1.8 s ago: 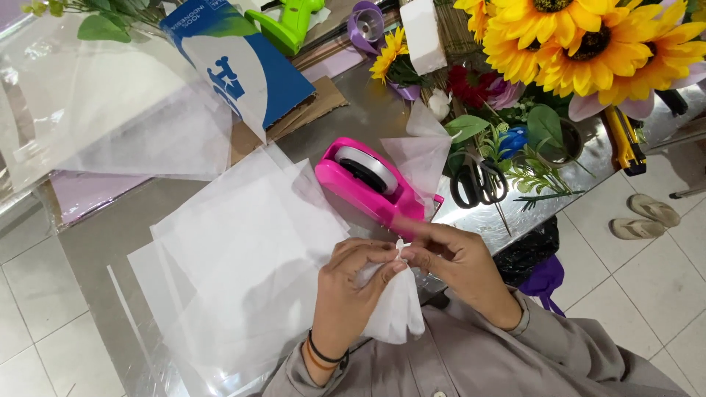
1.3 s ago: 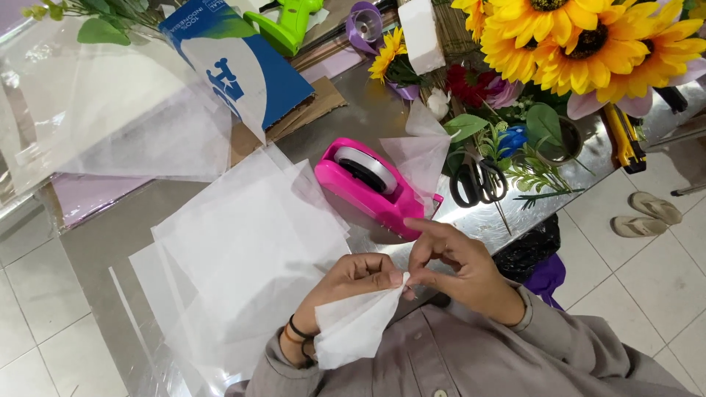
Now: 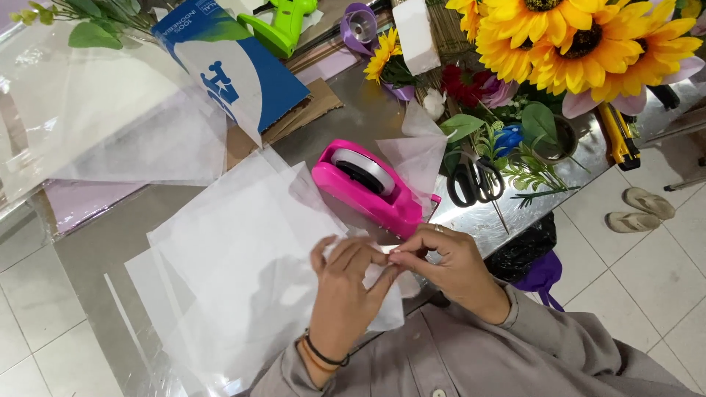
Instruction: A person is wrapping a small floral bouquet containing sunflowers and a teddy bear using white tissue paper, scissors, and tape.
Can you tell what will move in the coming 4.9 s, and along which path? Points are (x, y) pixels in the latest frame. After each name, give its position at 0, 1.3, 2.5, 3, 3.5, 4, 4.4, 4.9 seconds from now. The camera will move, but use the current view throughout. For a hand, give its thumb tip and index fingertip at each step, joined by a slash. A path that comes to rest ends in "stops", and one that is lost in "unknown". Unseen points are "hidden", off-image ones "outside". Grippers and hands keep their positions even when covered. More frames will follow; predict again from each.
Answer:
white tissue paper piece: (388, 303) (397, 342) (415, 294) (437, 90) (410, 142) stops
white tissue paper piece: hidden hidden hidden (250, 259) (256, 272) (245, 287) (276, 302) (269, 308)
white tissue paper piece: (417, 152) (417, 152) (431, 128) (376, 128) stops
left hand: (403, 267)/(385, 266) (409, 294)/(421, 290) (424, 263)/(418, 262) (323, 282)/(308, 269) (341, 361)/(302, 328) (345, 380)/(309, 344) (248, 329)/(245, 325) (230, 378)/(234, 376)
right hand: (394, 259)/(396, 256) (414, 283)/(410, 284) (431, 165)/(428, 146) (476, 117)/(486, 121) (342, 323)/(325, 315) (334, 337)/(333, 329) (316, 278)/(289, 239) (351, 322)/(332, 321)

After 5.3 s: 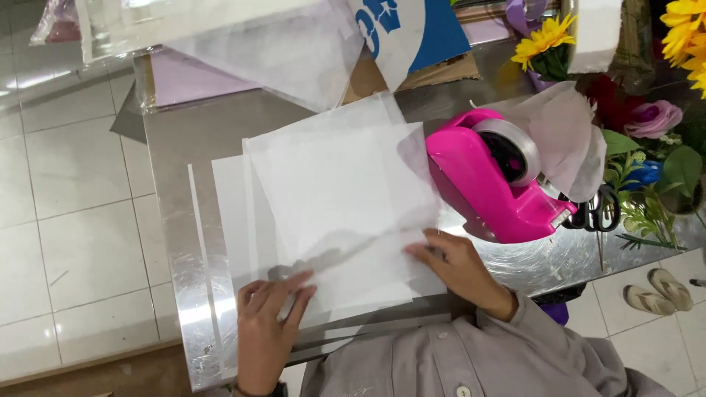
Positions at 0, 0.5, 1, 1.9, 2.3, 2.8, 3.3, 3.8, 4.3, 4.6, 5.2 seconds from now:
white tissue paper piece: (359, 270) (349, 249) (347, 255) (355, 254) (354, 268) (363, 271) (414, 262) (468, 241) (451, 238) (450, 227) (501, 224)
left hand: (313, 293)/(310, 274) (305, 276)/(267, 257) (355, 275)/(373, 290) (372, 274)/(372, 292) (370, 271)/(373, 296) (405, 269)/(405, 263) (461, 257)/(466, 248) (499, 263)/(473, 247) (501, 254)/(470, 230) (488, 245)/(476, 236) (433, 187)/(390, 162)
right hand: (411, 251)/(407, 248) (399, 222)/(424, 232) (398, 224)/(425, 233) (378, 283)/(376, 300) (379, 279)/(388, 307) (419, 285)/(432, 293) (484, 272)/(479, 254) (522, 256)/(531, 268) (517, 260)/(520, 250) (511, 271)/(518, 244) (556, 255)/(559, 253)

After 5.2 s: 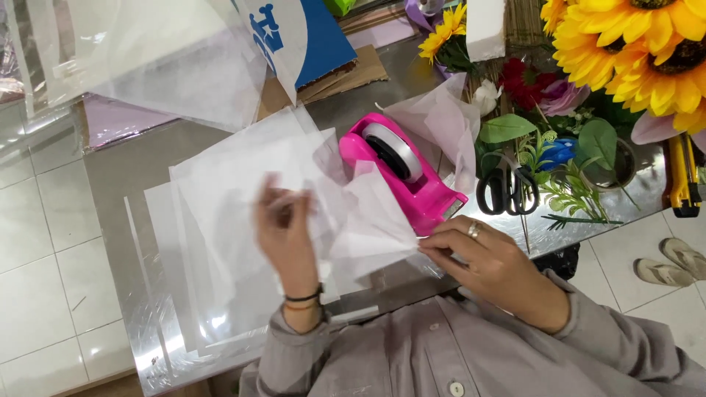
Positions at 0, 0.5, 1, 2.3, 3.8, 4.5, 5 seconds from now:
white tissue paper piece: (370, 223) (411, 277) (396, 306) (395, 288) (403, 274) (402, 289) (390, 315)
left hand: (312, 193)/(270, 175) (352, 251)/(354, 250) (424, 278)/(431, 262) (404, 246)/(403, 254) (435, 243)/(432, 234) (428, 249)/(427, 248) (440, 273)/(447, 286)
right hand: (422, 246)/(420, 245) (456, 248)/(453, 240) (440, 275)/(434, 262) (445, 242)/(450, 253) (439, 238)/(442, 233) (433, 246)/(441, 245) (442, 270)/(446, 262)

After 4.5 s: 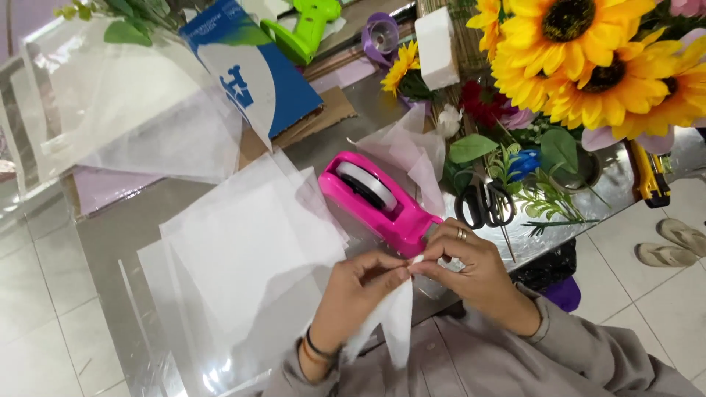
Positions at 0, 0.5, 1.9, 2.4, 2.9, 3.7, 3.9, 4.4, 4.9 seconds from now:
white tissue paper piece: (389, 314) (379, 344) (417, 290) (420, 141) (422, 143) (431, 152) stops
white tissue paper piece: hidden hidden (241, 249) (236, 257) (232, 269) (221, 277) (217, 290) (241, 327) (242, 342)
left hand: (408, 273)/(408, 271) (420, 296)/(430, 308) (369, 291)/(388, 287) (289, 282)/(285, 286) (267, 292)/(269, 279) (262, 304)/(264, 290) (270, 314)/(269, 300) (265, 376)/(272, 361) (251, 393)/(269, 374)
right hand: (413, 270)/(420, 267) (422, 293)/(425, 284) (469, 247)/(449, 234) (457, 145)/(460, 146) (456, 152)/(457, 154) (453, 182)/(466, 159) (334, 319)/(320, 262) (324, 296)/(315, 298) (331, 296)/(285, 294)

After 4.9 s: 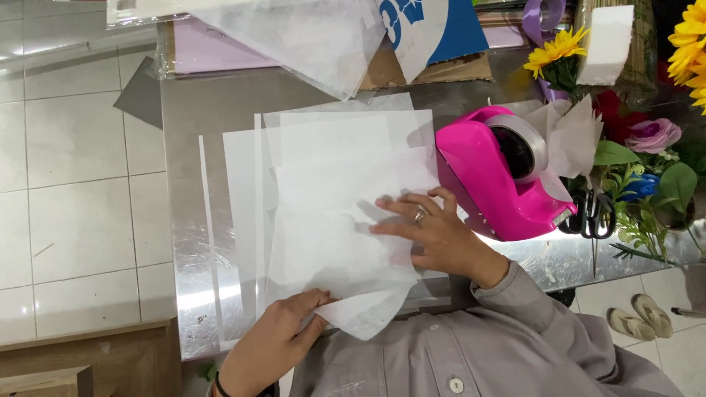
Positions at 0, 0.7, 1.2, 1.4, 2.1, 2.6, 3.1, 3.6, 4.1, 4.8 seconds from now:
white tissue paper piece: (347, 259) (340, 274) (328, 262) (333, 263) (338, 271) (346, 287) (440, 256) (526, 235) (517, 199) (550, 185)
left hand: (324, 316)/(340, 304) (305, 291)/(291, 307) (292, 301)/(311, 330) (313, 295)/(329, 318) (320, 294)/(338, 331) (352, 283)/(344, 316) (451, 245)/(449, 232) (516, 228)/(511, 227) (536, 231)/(518, 217) (524, 202)/(464, 132)
right hand: (415, 249)/(376, 230) (380, 275)/(382, 266) (388, 252)/(401, 262) (388, 250)/(404, 259) (343, 286)/(368, 315) (358, 291)/(388, 322) (483, 256)/(482, 246) (535, 249)/(531, 230) (533, 234)/(529, 223) (560, 224)/(558, 211)

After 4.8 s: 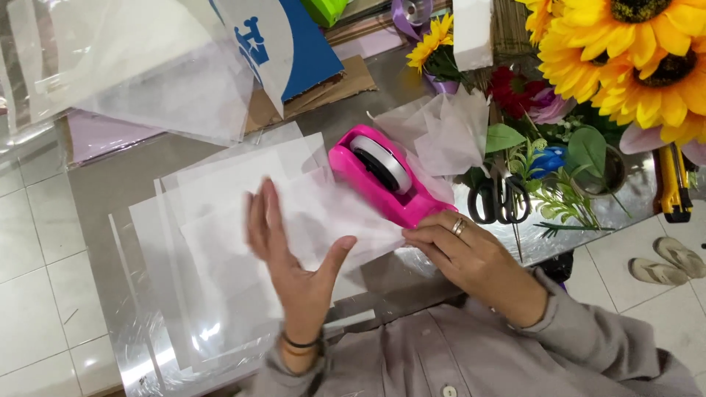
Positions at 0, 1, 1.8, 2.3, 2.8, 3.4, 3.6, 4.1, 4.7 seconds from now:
white tissue paper piece: (347, 226) (383, 298) (396, 296) (415, 297) (397, 313) (406, 260) (401, 298) (423, 307) (420, 349)
left hand: (354, 237)/(270, 187) (380, 257)/(381, 260) (396, 255)/(393, 260) (410, 258)/(413, 255) (413, 269)/(411, 278) (426, 233)/(419, 229) (425, 241)/(425, 239) (410, 236)/(429, 240) (433, 309)/(440, 321)
right hand: (414, 242)/(408, 230) (435, 210)/(435, 202) (431, 264)/(434, 270) (413, 251)/(416, 252) (423, 268)/(419, 256) (429, 234)/(430, 225) (434, 243)/(429, 234) (434, 257)/(436, 251) (434, 296)/(434, 295)

